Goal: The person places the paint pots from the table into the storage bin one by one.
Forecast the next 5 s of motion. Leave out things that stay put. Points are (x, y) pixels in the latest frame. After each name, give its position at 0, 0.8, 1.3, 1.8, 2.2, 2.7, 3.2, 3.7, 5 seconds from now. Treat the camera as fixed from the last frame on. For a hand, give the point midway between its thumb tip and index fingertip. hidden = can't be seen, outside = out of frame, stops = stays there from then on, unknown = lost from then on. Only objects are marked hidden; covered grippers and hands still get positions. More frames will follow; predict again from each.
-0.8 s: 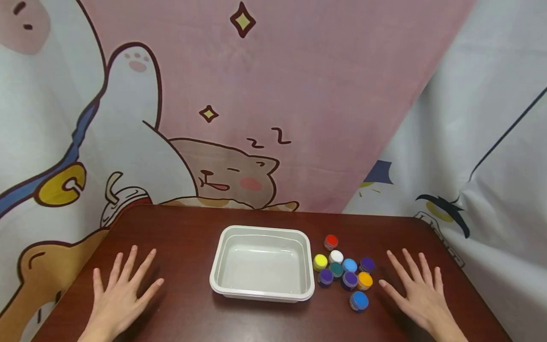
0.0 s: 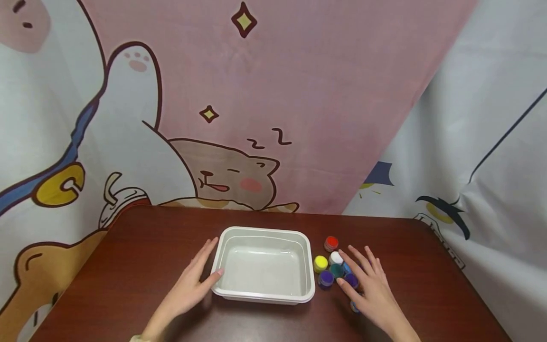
white plastic storage bin: (263, 265) (248, 264) (236, 258) (237, 254) (237, 252) (237, 252) (238, 252) (238, 253) hidden
blue paint pot: (360, 303) (360, 303) (360, 303) (360, 303) (360, 303) (360, 303) (355, 302) (341, 295) (286, 262)
left hand: (225, 255) (219, 261) (207, 257) (209, 253) stops
right hand: (345, 267) (304, 274) (290, 267) (329, 268) (361, 281) (364, 300) (358, 300) (343, 294) (288, 261)

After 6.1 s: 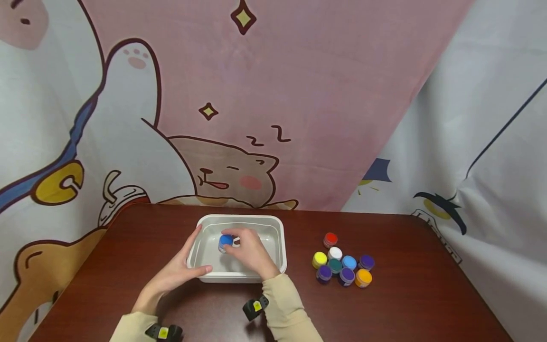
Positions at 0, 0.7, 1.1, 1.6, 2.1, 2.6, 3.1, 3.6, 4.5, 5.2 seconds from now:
blue paint pot: (226, 243) (213, 248) stops
right hand: (228, 240) (217, 245) (221, 243) (235, 243) (257, 246) (282, 249) (315, 251) (327, 264) (325, 273) (322, 270)

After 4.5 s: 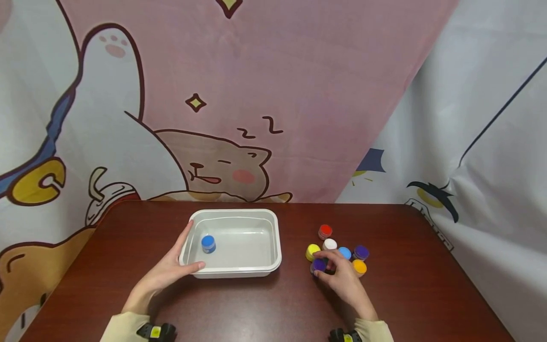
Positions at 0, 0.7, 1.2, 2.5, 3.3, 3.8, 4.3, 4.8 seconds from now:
purple paint pot: (318, 266) (315, 263) (311, 253) (252, 240) (220, 245) (203, 249) (202, 257) (205, 257)
right hand: (320, 265) (317, 262) (313, 251) (253, 238) (218, 245) (203, 251) (204, 255) (207, 249)

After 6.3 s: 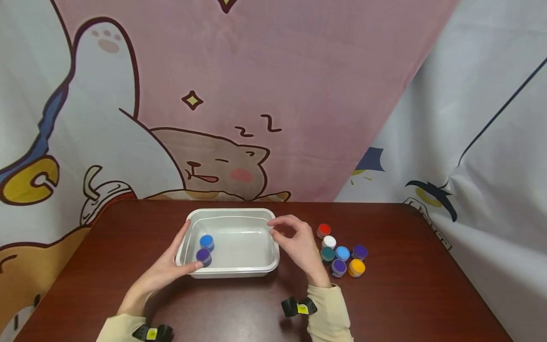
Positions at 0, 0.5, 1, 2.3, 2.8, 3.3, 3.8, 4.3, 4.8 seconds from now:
yellow paint pot: (311, 254) (311, 254) (311, 254) (312, 252) (314, 247) (303, 236) (276, 229) (242, 231) (224, 228)
right hand: (276, 229) (307, 232) (318, 243) (318, 252) (321, 245) (309, 235) (281, 229) (246, 230) (227, 226)

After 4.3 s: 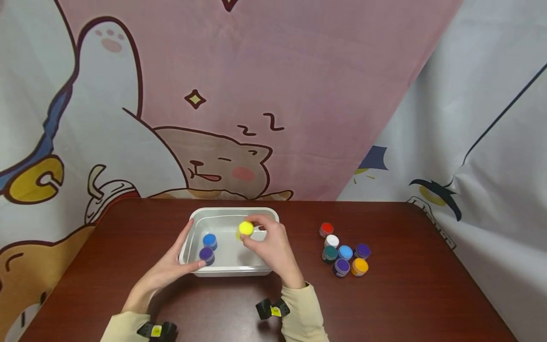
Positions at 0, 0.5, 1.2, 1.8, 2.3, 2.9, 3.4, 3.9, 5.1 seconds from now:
yellow paint pot: (245, 230) (227, 227) (222, 229) (220, 230) (208, 230) (209, 234) stops
right hand: (249, 229) (230, 225) (226, 226) (225, 230) (219, 231) (233, 228) (273, 225) (311, 221) (333, 225)

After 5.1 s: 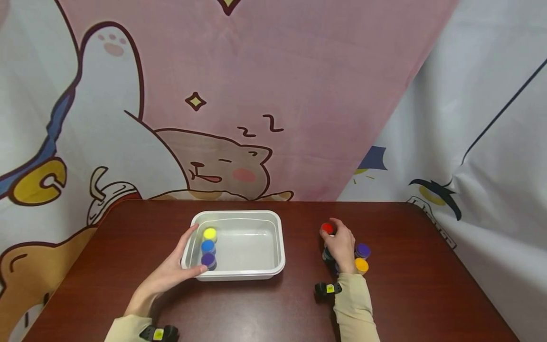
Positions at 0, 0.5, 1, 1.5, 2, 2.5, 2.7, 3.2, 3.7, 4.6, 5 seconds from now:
red paint pot: (327, 229) (325, 230) (326, 226) (322, 218) (304, 217) (267, 225) (253, 230) (234, 239) (226, 239) (227, 240) (224, 235)
right hand: (333, 225) (329, 227) (332, 223) (329, 215) (311, 214) (271, 222) (257, 227) (236, 238) (228, 238) (231, 242) (229, 237)

